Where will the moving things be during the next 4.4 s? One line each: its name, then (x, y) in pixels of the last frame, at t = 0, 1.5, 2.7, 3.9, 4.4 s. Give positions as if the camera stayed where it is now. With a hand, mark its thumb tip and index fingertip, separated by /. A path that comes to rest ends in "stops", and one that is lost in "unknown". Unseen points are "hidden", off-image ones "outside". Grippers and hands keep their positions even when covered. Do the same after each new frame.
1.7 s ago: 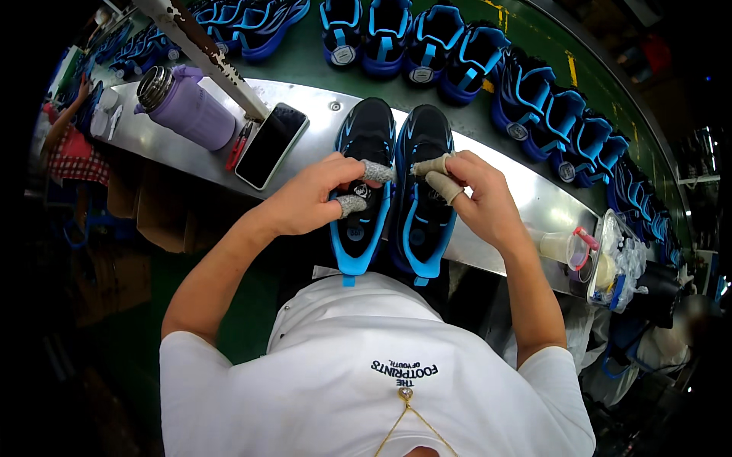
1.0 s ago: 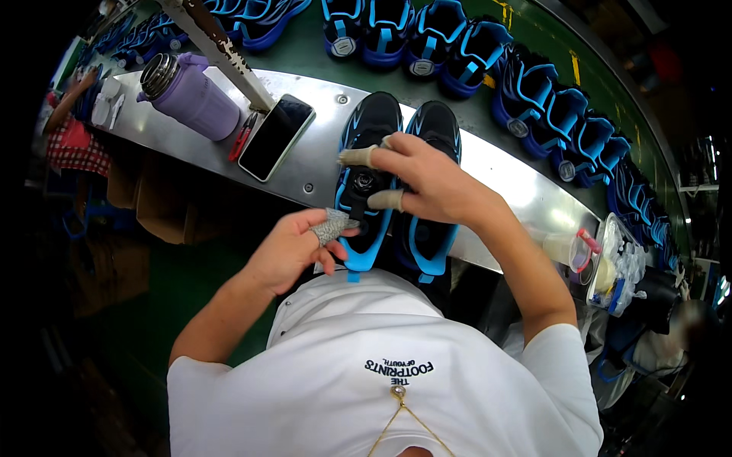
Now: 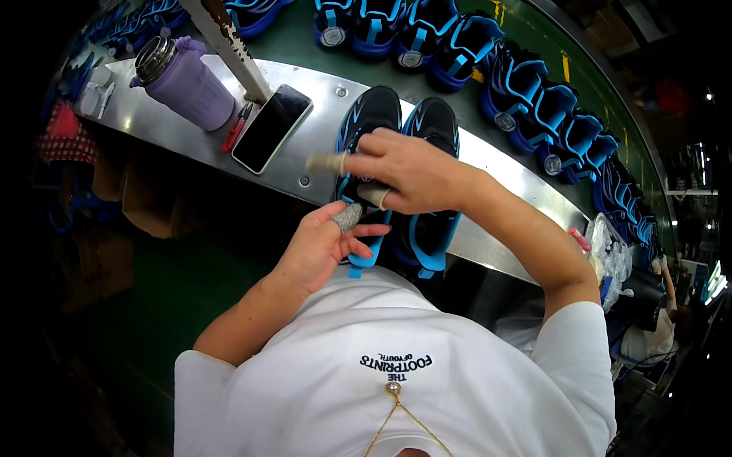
black and blue sneaker: (366, 177) (358, 131) outside stops
black and blue sneaker: (428, 185) (434, 152) (329, 2) stops
black and blue sneaker: (334, 17) (334, 17) outside (219, 88) (244, 100)
black and blue sneaker: (376, 22) (376, 22) outside (250, 68) (308, 97)
black and blue sneaker: (426, 31) (451, 22) (409, 5) stops
black and blue sneaker: (465, 50) (498, 49) (445, 26) stops
left hand: (352, 215)/(370, 204) (468, 173)/(448, 170) (235, 59)/(242, 48) (203, 112)/(199, 76) (226, 120)/(249, 97)
right hand: (369, 194)/(334, 169) (481, 37)/(495, 32) outside (238, 152)/(232, 107) (319, 86)/(316, 54)

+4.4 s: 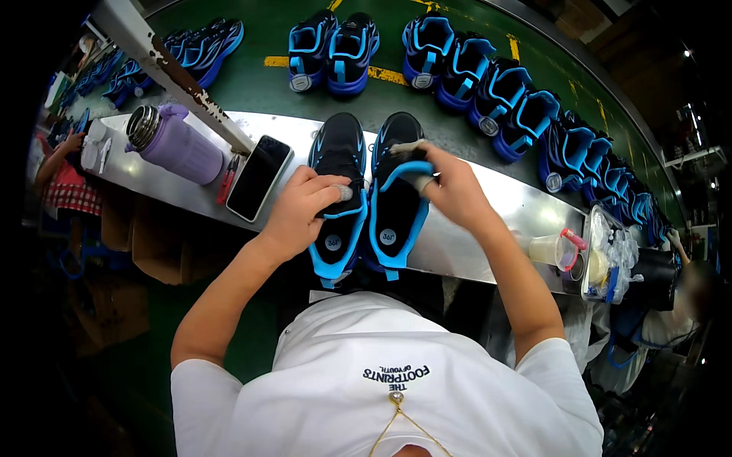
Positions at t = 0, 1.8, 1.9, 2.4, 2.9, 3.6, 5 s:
black and blue sneaker: (339, 194) (366, 207) (363, 205) (366, 203) (377, 206) (387, 205) (387, 205)
black and blue sneaker: (399, 192) (443, 215) (445, 214) (455, 211) (478, 215) (488, 213) (512, 206)
left hand: (318, 210)/(343, 192) (391, 232)/(400, 205) (392, 231)/(398, 204) (404, 232)/(409, 204) (428, 231)/(436, 206) (491, 257)/(496, 251) (524, 238)/(526, 232)
right hand: (409, 182)/(401, 152) (449, 226)/(445, 203) (449, 228)/(439, 200) (450, 227)/(434, 187) (475, 226)/(463, 189) (494, 227)/(480, 196) (534, 220)/(523, 199)

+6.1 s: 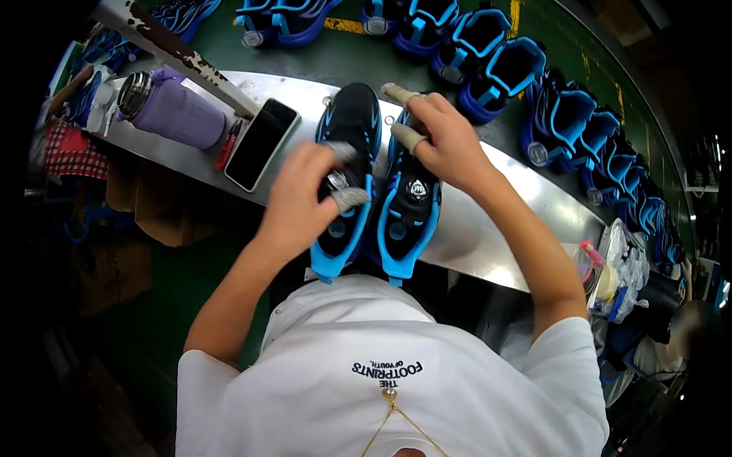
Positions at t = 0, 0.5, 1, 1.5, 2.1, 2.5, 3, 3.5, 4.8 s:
black and blue sneaker: (345, 181) (349, 191) (357, 196) (364, 201) (373, 202) (383, 199) (394, 198) (382, 163) (425, 21)
black and blue sneaker: (413, 189) (456, 226) (456, 226) (456, 226) (456, 226) (456, 226) (456, 226) (492, 207) (513, 38)
black and blue sneaker: (470, 47) (470, 47) (470, 47) (470, 47) (470, 47) (470, 47) (470, 47) (457, 43) (511, 80)
black and blue sneaker: (504, 79) (504, 79) (504, 79) (504, 79) (504, 79) (504, 79) (504, 79) (489, 79) (557, 114)
left hand: (354, 189)/(346, 149) (345, 215)/(356, 161) (361, 229)/(365, 182) (385, 239)/(395, 189) (357, 273)/(373, 265) (365, 279)/(386, 257) (389, 284)/(405, 275) (498, 269)/(478, 261) (528, 34)/(520, 30)
right hand: (397, 136)/(393, 91) (342, 117)/(344, 85) (362, 126)/(358, 95) (379, 130)/(373, 100) (398, 181)/(369, 136) (374, 250)/(339, 220) (398, 253)/(368, 216) (524, 52)/(539, 53) (593, 116)/(597, 107)

